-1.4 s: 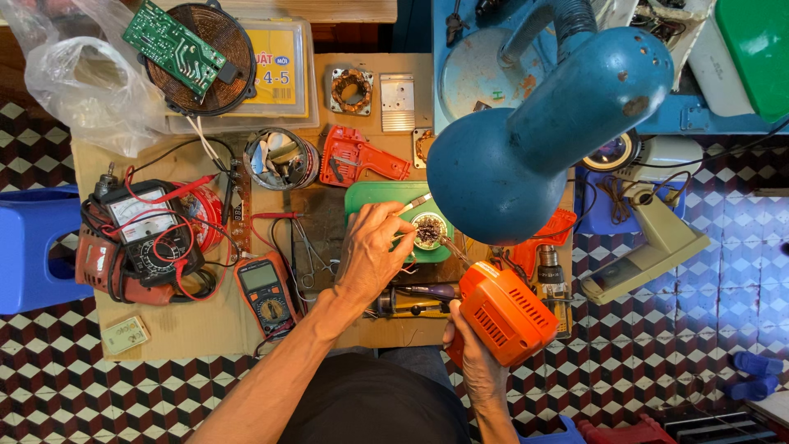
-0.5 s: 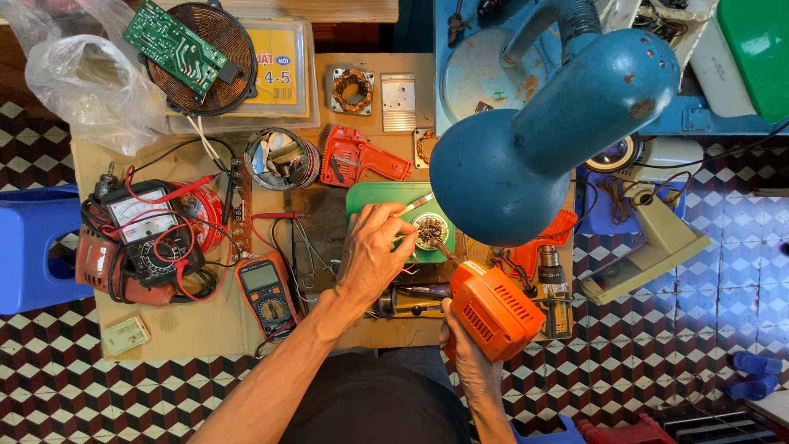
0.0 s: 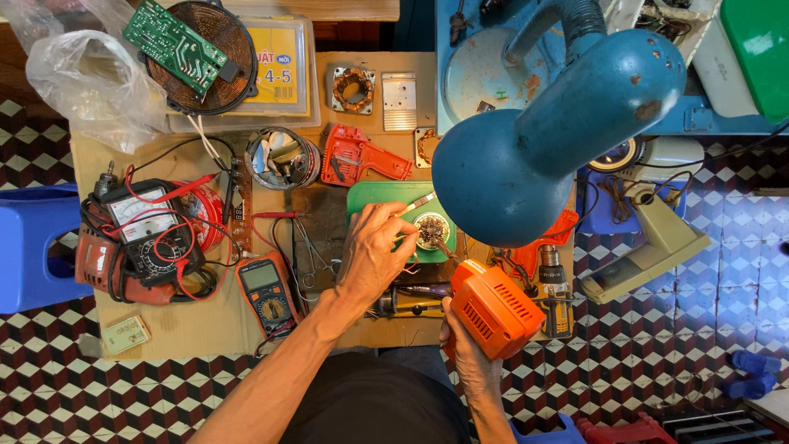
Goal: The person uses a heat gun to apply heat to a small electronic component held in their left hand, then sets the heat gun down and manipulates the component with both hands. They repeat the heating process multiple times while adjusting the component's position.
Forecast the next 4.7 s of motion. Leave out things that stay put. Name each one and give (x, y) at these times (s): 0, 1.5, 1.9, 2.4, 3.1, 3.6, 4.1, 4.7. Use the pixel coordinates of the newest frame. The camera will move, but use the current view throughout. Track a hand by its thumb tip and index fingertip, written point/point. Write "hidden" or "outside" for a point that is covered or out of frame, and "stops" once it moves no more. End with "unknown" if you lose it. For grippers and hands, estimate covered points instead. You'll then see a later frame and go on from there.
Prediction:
orange soldering gun: (496, 312) (495, 312) (498, 312) (498, 312) (499, 311) (497, 310) (499, 312) (504, 299)
right hand: (447, 307)/(451, 306) (445, 307)/(449, 309) (447, 305)/(449, 308) (449, 306)/(449, 308) (448, 306)/(454, 298) (447, 304)/(450, 304) (449, 305)/(452, 305) (457, 292)/(457, 281)

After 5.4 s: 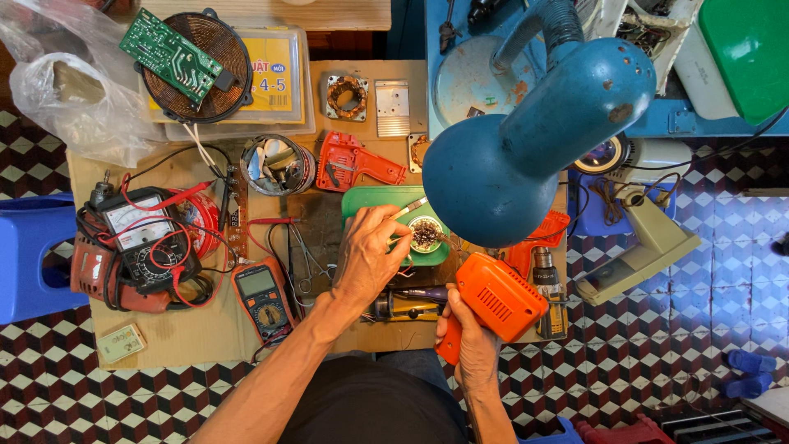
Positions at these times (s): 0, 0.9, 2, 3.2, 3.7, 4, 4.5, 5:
orange soldering gun: (498, 298) (501, 299) (499, 307) (500, 309) (499, 316) (491, 322) (507, 325) (512, 331)
right hand: (453, 294)/(450, 284) (456, 295)/(452, 284) (454, 309)/(453, 297) (453, 309)/(451, 300) (451, 315)/(451, 303) (442, 317)/(442, 329) (458, 322)/(462, 306) (474, 327)/(473, 319)

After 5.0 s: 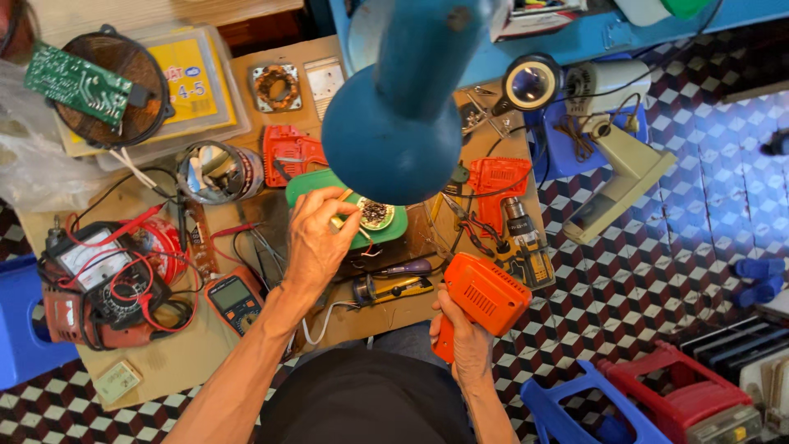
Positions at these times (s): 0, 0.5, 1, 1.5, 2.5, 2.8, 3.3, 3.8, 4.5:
orange soldering gun: (485, 295) (475, 279) (454, 289) (439, 283) (441, 280) (441, 280) (466, 295) (481, 311) (466, 284)
small grey and yellow component with wires: (339, 222) (348, 237) (343, 229) (342, 230) (338, 228) (339, 228) (339, 227) (343, 235) (344, 235)
left hand: (357, 215)/(351, 210) (371, 228)/(365, 212) (367, 221)/(358, 215) (365, 221)/(358, 215) (361, 222)/(355, 217) (363, 223)/(357, 218) (363, 222)/(355, 218) (362, 228)/(356, 222) (363, 229)/(357, 226)
right hand: (444, 298)/(445, 290) (445, 278)/(438, 285) (426, 296)/(423, 301) (414, 293)/(412, 299) (415, 289)/(411, 294) (416, 289)/(413, 296) (432, 298)/(430, 307) (434, 315)/(433, 317) (418, 292)/(424, 297)

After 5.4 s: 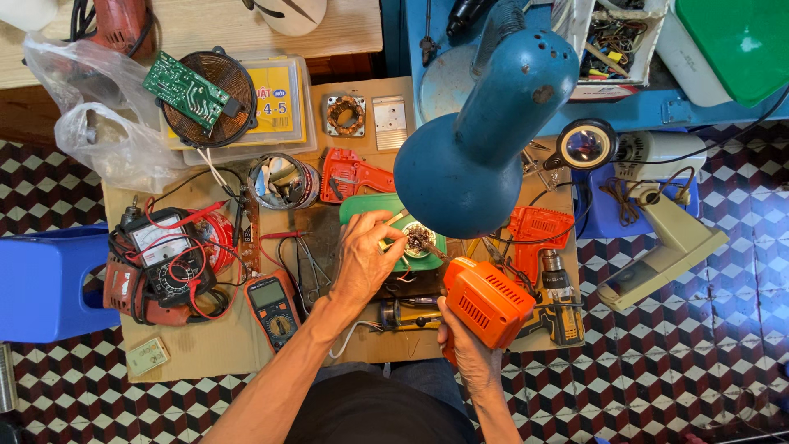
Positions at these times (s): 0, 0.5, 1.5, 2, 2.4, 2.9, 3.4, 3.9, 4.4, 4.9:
orange soldering gun: (487, 303) (486, 302) (488, 302) (490, 302) (491, 303) (490, 302) (520, 333) (498, 338) (472, 301) (468, 287)
small grey and yellow component with wires: (385, 244) (385, 245) (384, 244) (384, 244) (385, 244) (384, 244) (384, 244) (378, 248) (378, 265) (378, 265)
left hand: (402, 242)/(397, 238) (402, 243)/(397, 238) (402, 242)/(396, 237) (401, 241)/(397, 237) (402, 241)/(398, 237) (403, 241)/(398, 238) (402, 241)/(398, 235) (403, 248)/(388, 229) (359, 284)/(343, 257) (360, 290)/(349, 265)
right hand: (442, 305)/(445, 304) (441, 304)/(445, 301) (443, 303)/(448, 295) (443, 303)/(450, 296) (444, 304)/(447, 297) (446, 305)/(448, 296) (471, 323)/(475, 318) (521, 359)/(542, 340) (489, 329)/(507, 303) (481, 315)/(498, 294)

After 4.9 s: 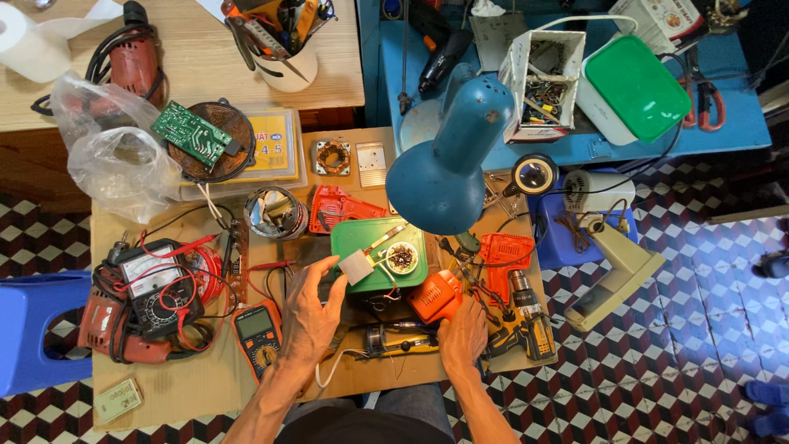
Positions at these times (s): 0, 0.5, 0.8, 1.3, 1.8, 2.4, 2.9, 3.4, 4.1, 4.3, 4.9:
orange soldering gun: (436, 297) (428, 304) (417, 307) stops
small grey and yellow component with wires: (356, 266) (349, 272) (351, 273) (365, 267) (372, 268) (376, 266) hidden hidden hidden hidden hidden
left hand: (344, 281)/(334, 260) (337, 273)/(333, 256) (342, 267)/(339, 254) (372, 268)/(366, 252) (372, 271)/(371, 257) (380, 269)/(376, 257) (385, 266)/(381, 258) stops
right hand: (449, 321)/(462, 300) (437, 324)/(457, 302) (415, 288)/(417, 280) (415, 265)/(418, 257) (405, 261)/(407, 273) (398, 260)/(398, 256) (402, 253)/(402, 251) (402, 254)/(403, 273) (400, 261)/(398, 271) stops

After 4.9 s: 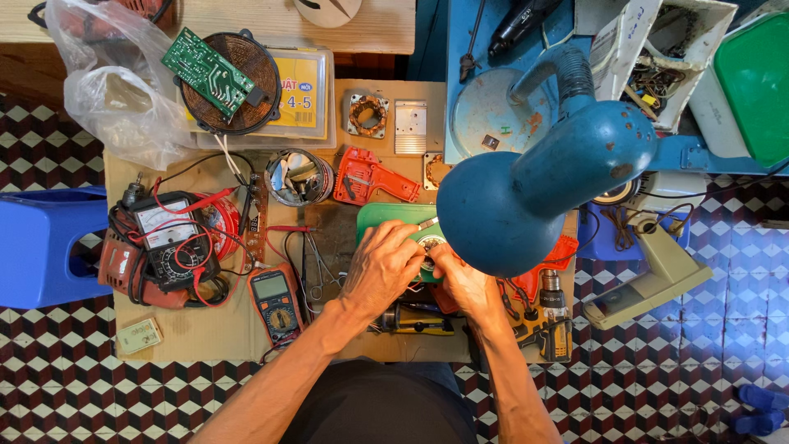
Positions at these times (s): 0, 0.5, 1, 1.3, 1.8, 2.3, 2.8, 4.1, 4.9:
left hand: (421, 260)/(417, 251) (419, 262)/(416, 253) (418, 263)/(415, 252) (419, 262)/(415, 251) (411, 264)/(405, 252) (412, 262)/(406, 256) (411, 261)/(405, 251) (415, 257)/(406, 259) (422, 267)/(410, 267)

